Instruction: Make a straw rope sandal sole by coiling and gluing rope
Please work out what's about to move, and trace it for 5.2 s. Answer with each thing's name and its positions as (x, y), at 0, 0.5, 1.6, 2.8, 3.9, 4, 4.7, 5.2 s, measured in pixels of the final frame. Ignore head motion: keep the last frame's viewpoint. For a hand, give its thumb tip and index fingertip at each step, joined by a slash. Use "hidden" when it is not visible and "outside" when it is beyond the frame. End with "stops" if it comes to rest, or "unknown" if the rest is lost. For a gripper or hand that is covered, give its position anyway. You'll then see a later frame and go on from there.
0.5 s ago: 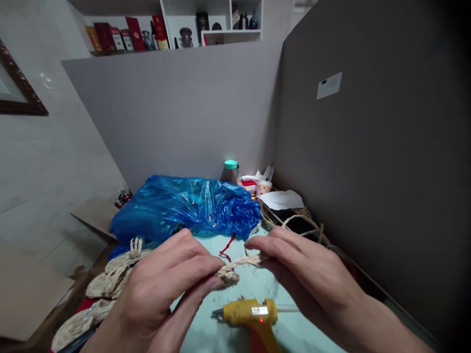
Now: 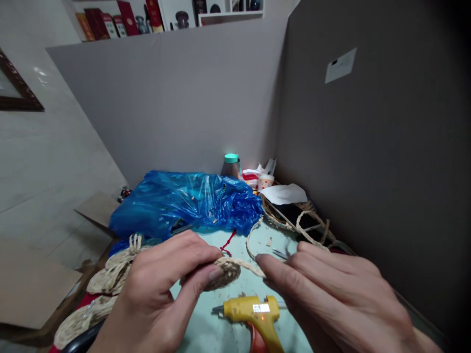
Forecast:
coiled straw rope sole with trailing rope: (219, 274) (224, 264) (227, 262) (234, 257) (241, 260) (240, 261) (232, 280) (231, 293)
left hand: (219, 267)/(232, 268) (222, 250)/(229, 257) (231, 241)/(232, 233) (229, 238)/(227, 232) (229, 244)/(235, 246) (224, 243)/(230, 225) (221, 273)/(231, 270) (228, 283)/(240, 285)
right hand: (281, 284)/(259, 263) (283, 287)/(260, 260) (258, 275)/(244, 259) (254, 284)/(238, 236) (253, 249)/(241, 243) (251, 252)/(245, 253) (232, 285)/(231, 276) (228, 289)/(226, 301)

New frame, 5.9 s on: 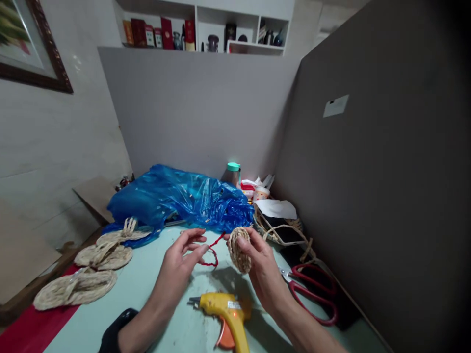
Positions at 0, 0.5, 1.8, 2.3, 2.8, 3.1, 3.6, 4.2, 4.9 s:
coiled straw rope sole with trailing rope: (240, 249) (243, 248) (221, 213) (178, 198) (120, 177) (215, 248) (228, 265) (220, 255) (217, 268)
left hand: (211, 241)/(208, 232) (240, 246)/(238, 235) (224, 211)/(216, 199) unknown
right hand: (239, 235)/(234, 236) (244, 229)/(238, 223) (280, 208)/(274, 206) (264, 218)/(264, 217) (239, 238)/(240, 237) (243, 234)/(237, 233) (235, 249)/(232, 258) (223, 258)/(230, 280) (222, 259)/(233, 281)

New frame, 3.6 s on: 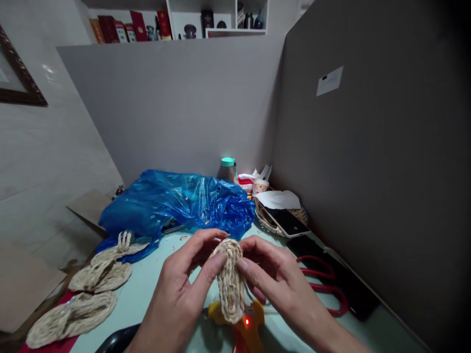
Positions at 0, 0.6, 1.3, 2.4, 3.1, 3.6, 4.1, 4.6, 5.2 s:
coiled straw rope sole with trailing rope: (230, 279) (221, 267) (218, 281) (242, 300) (234, 288) (234, 291) (231, 284) (235, 266) (217, 302)
left hand: (225, 249)/(228, 238) (212, 236)/(209, 237) (225, 250)/(220, 257) (227, 274)/(227, 276) (228, 265)/(231, 254) (228, 262)/(233, 251) (229, 260)/(232, 250) (219, 259)/(227, 254) (194, 294)/(209, 301)
right hand: (236, 259)/(234, 268) (225, 269)/(235, 294) (223, 271)/(239, 293) (220, 274)/(208, 327) (244, 260)/(240, 263) (245, 262)/(236, 266) (244, 263)/(238, 274) (252, 275)/(245, 253) (225, 326)/(218, 282)

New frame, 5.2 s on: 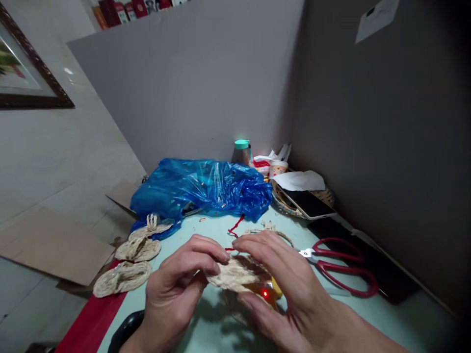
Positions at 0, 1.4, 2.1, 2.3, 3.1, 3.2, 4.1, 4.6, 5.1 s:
coiled straw rope sole with trailing rope: (234, 275) (241, 253) (233, 258) (234, 260) (206, 238) (205, 238) (214, 248) (221, 256) (226, 259)
left hand: (213, 267)/(226, 273) (203, 275)/(204, 242) (206, 244)/(215, 254) (223, 253)/(225, 257) (198, 239)/(200, 241) (195, 239)/(197, 240) (197, 241)/(207, 238) (203, 247)/(211, 248) (204, 250)/(214, 243)
right hand: (243, 296)/(235, 258) (243, 269)/(241, 239) (238, 274)/(231, 246) (235, 267)/(238, 239) (273, 211)/(279, 232) (273, 213)/(282, 237) (251, 255)/(269, 271) (249, 250)/(251, 263) (259, 253)/(267, 268)

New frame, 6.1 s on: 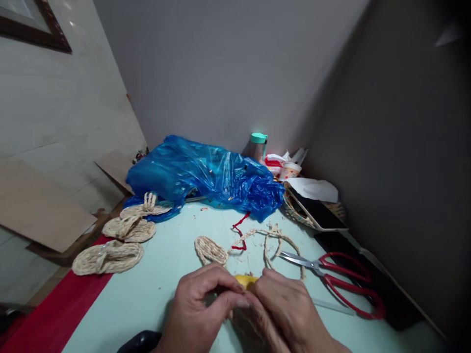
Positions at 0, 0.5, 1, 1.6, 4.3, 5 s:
coiled straw rope sole with trailing rope: (211, 251) (211, 251) (211, 251) (211, 251) hidden (236, 258)
yellow hot glue gun: (250, 285) (250, 285) (250, 285) (250, 285) (384, 279) (300, 247)
right hand: (251, 300)/(261, 325) (255, 310)/(260, 330) (279, 313)/(270, 321) (342, 333)/(321, 320) (361, 292)/(342, 272) (275, 291)/(271, 269)

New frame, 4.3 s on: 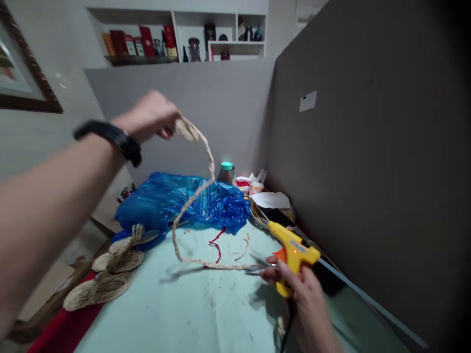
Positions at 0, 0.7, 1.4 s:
coiled straw rope sole with trailing rope: hidden (201, 256) (202, 279)
yellow hot glue gun: (294, 251) (247, 242) hidden
right hand: (276, 261)/(278, 255) (229, 275)/(231, 263) unknown

